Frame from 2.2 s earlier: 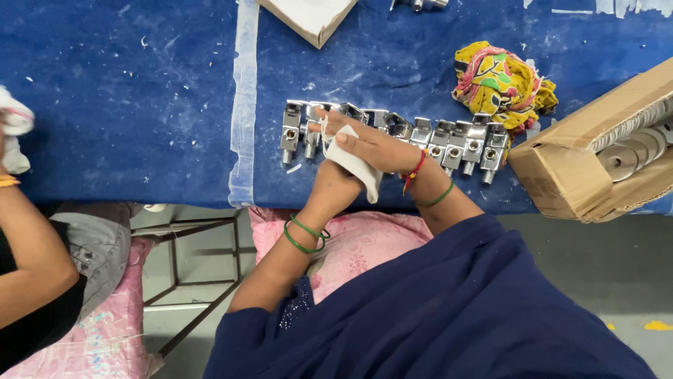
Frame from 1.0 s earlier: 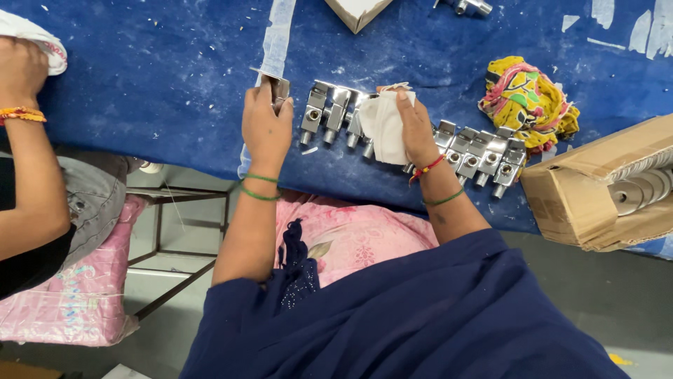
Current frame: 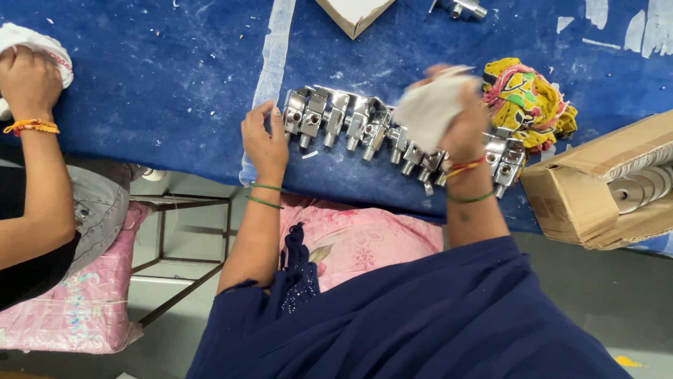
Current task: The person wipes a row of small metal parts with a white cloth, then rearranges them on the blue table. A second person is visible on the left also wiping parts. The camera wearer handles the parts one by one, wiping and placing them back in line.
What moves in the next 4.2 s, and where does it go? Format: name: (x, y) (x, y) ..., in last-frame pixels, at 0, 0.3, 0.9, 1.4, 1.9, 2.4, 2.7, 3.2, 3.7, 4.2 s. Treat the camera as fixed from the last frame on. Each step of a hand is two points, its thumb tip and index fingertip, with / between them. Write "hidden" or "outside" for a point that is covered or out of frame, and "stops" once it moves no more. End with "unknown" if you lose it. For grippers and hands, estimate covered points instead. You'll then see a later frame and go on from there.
white wiping cloth: (431, 108) (475, 114) (477, 78) (495, 60) outside (472, 27) (484, 27) (393, 104) (359, 115) (340, 118)
chrome angle valve: (461, 7) (461, 7) (461, 7) (461, 7) (443, 14) outside (503, 25) (378, 93) (337, 115) (338, 108)
left hand: (277, 112)/(271, 103) (280, 110)/(276, 105) (278, 110)/(275, 105) (278, 115)/(276, 110) (281, 110)/(279, 109) (284, 112)/(280, 109) (277, 114)/(278, 110) (355, 106)/(363, 91) (345, 105)/(355, 97) (313, 87)/(327, 82)
right hand: (477, 85)/(441, 75) (512, 77)/(484, 50) (511, 51)/(478, 28) (501, 41)/(478, 23) (440, 8)/outside (478, 1)/outside outside (388, 65)/(372, 53) (354, 81)/(347, 84) (344, 116)/(338, 80)

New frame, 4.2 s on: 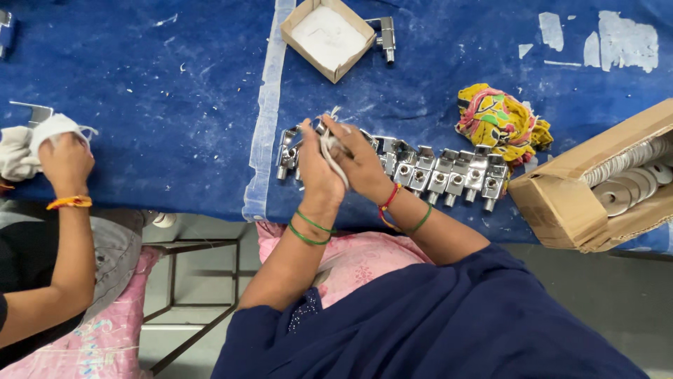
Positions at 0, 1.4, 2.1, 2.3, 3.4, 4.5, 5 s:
white wiping cloth: (332, 151) (415, 87) (398, 123) (384, 135) (359, 135) (393, 134) (391, 134)
chrome angle valve: (328, 142) (347, 134) (361, 147) (365, 143) (358, 138) (274, 127) (264, 117)
left hand: (306, 126)/(319, 120) (368, 159)/(357, 144) (366, 165)/(362, 142) (358, 157)/(362, 143) (356, 154)/(360, 140) (251, 130)/(259, 112) (273, 133)/(255, 116)
right hand: (336, 148)/(327, 118) (442, 84)/(421, 62) (418, 110)/(390, 96) (411, 124)/(373, 112) (373, 139)/(361, 118) (418, 113)/(386, 102) (415, 112)/(385, 102)

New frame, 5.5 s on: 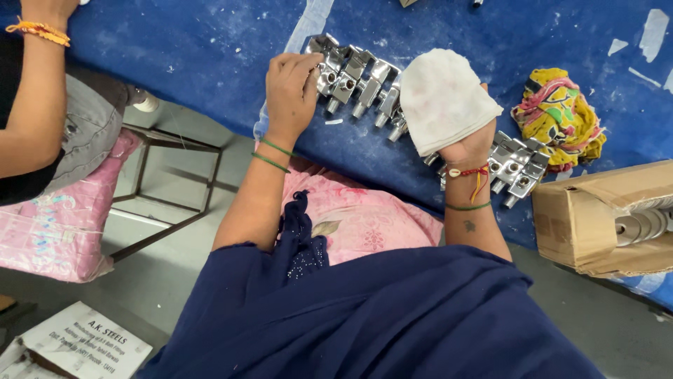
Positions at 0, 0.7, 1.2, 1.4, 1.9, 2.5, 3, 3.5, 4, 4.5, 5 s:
white wiping cloth: (445, 101) outside outside outside (485, 20) (450, 71) (398, 102) (398, 119) (386, 123) (390, 111) (423, 65)
chrome angle valve: outside outside outside outside (496, 19) (435, 108) (397, 138) (392, 127) (387, 131) (397, 126) (412, 89)
left hand: (315, 74)/(318, 57) (379, 224)/(406, 230) (380, 230)/(401, 233) (386, 238)/(407, 242) (360, 215)/(364, 208) (411, 123)/(417, 111) (414, 155)/(412, 129) (406, 147)/(400, 117) (401, 149)/(402, 126) (405, 150)/(401, 116) (430, 118)/(422, 106)
right hand: (486, 84)/(456, 61) outside outside outside (495, 2)/outside (476, 82)/(463, 65) (419, 139)/(404, 118) (400, 129)/(406, 106) (390, 132)/(384, 107) (393, 130)/(394, 106) (435, 88)/(433, 61)

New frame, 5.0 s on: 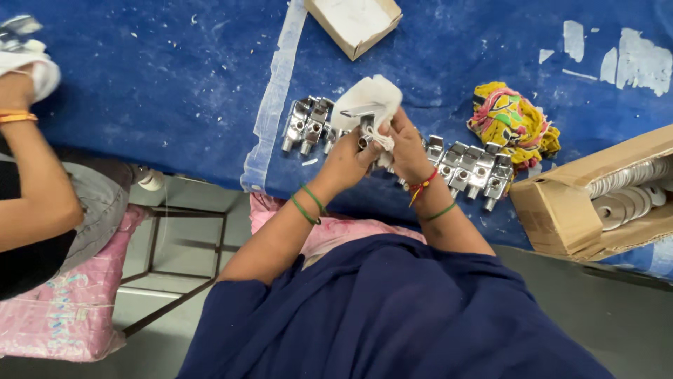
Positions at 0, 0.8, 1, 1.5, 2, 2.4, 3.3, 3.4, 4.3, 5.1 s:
white wiping cloth: (368, 103) (366, 118) (355, 119) (354, 137) (351, 133) (350, 141) (366, 163) (367, 160) (348, 126) (448, 107)
chrome angle valve: (365, 123) (349, 121) (346, 126) (337, 126) (340, 123) (327, 118) (353, 131) (349, 131) (331, 118) (228, 108)
left hand: (382, 143)/(377, 135) (350, 101)/(341, 94) (331, 106)/(345, 98) (308, 121)/(323, 99) (320, 107)/(349, 104) (303, 107)/(316, 96) (361, 122)/(346, 106) (354, 118)/(339, 98) (303, 107)/(321, 102) (253, 107)/(228, 95)
right hand: (382, 119)/(376, 99) (373, 113)/(356, 111) (355, 124)/(346, 117) (359, 128)/(344, 123) (355, 130)/(342, 136) (351, 149)/(343, 125) (361, 149)/(354, 135) (361, 143)/(356, 138) (356, 140)/(353, 131) (453, 92)/(447, 93)

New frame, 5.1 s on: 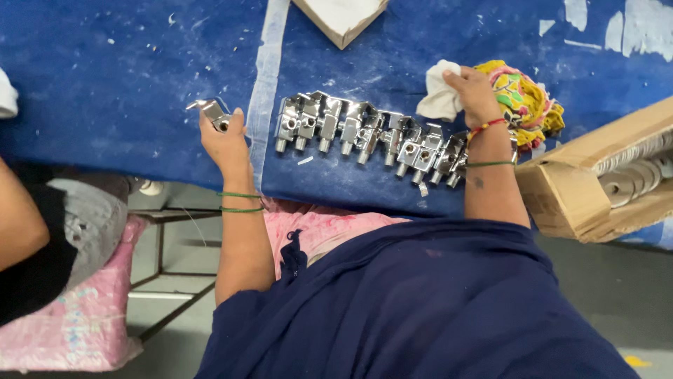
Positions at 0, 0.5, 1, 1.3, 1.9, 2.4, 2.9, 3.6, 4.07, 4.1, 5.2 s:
white wiping cloth: (441, 91) (426, 100) (422, 102) (426, 95) (536, 82) (515, 115) (513, 92) (456, 98) (454, 82) (445, 85) (481, 107)
chrome angle valve: (216, 116) (251, 121) (268, 118) stops
left hand: (239, 114)/(213, 104) (267, 126)/(251, 103) (288, 132)/(278, 113) (273, 136)/(266, 118) (249, 128)/(251, 118) (252, 124)/(255, 121) (253, 129)/(256, 126) (254, 126)/(257, 122) (252, 133)/(257, 129) (251, 133)/(256, 128) (256, 127)/(260, 124)
right hand: (444, 74)/(439, 76) (428, 82)/(425, 84) (423, 85)/(420, 87) (432, 75)/(426, 80) (574, 70)/(548, 46) (560, 97)/(539, 64) (539, 70)/(514, 44) (505, 65)/(477, 46) (450, 103)/(459, 63) (445, 104)/(458, 64) (501, 86)/(481, 58)

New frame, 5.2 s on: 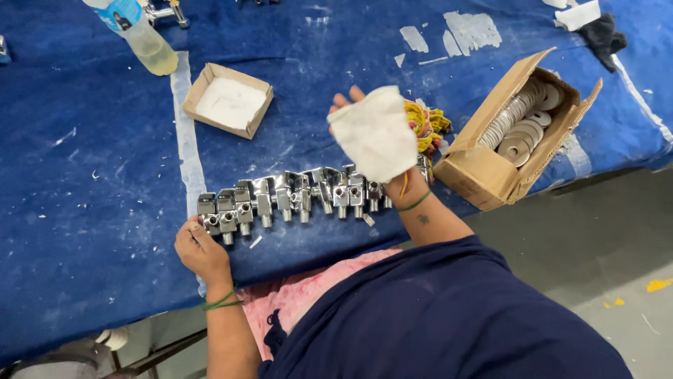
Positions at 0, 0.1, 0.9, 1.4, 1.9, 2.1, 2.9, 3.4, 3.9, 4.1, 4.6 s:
white wiping cloth: (375, 134) (369, 147) (367, 116) (415, 129) (410, 144) (414, 143) (381, 45) (320, 61) (328, 93) (340, 103) (332, 174)
chrome angle valve: hidden hidden hidden hidden (320, 71) (320, 71) (320, 71) (323, 56) (321, 93) (345, 84) (339, 157)
left hand: (196, 227)/(202, 223) (195, 225)/(199, 220) (195, 224)/(198, 219) (199, 223)/(201, 220) (203, 224)/(204, 224) (204, 227)/(205, 226) (223, 216)/(209, 214) (223, 217)/(205, 213) (221, 219)/(207, 216) (212, 221)/(204, 219) (225, 235)/(221, 230)
right hand: (380, 113)/(356, 99) (360, 124)/(345, 105) (349, 120)/(348, 110) (383, 122)/(384, 119) (381, 132)/(386, 129) (383, 135)/(389, 132) (386, 31)/(374, 36) (312, 79)/(308, 67) (322, 99)/(331, 87) (347, 80)/(337, 81) (345, 141)/(324, 152)

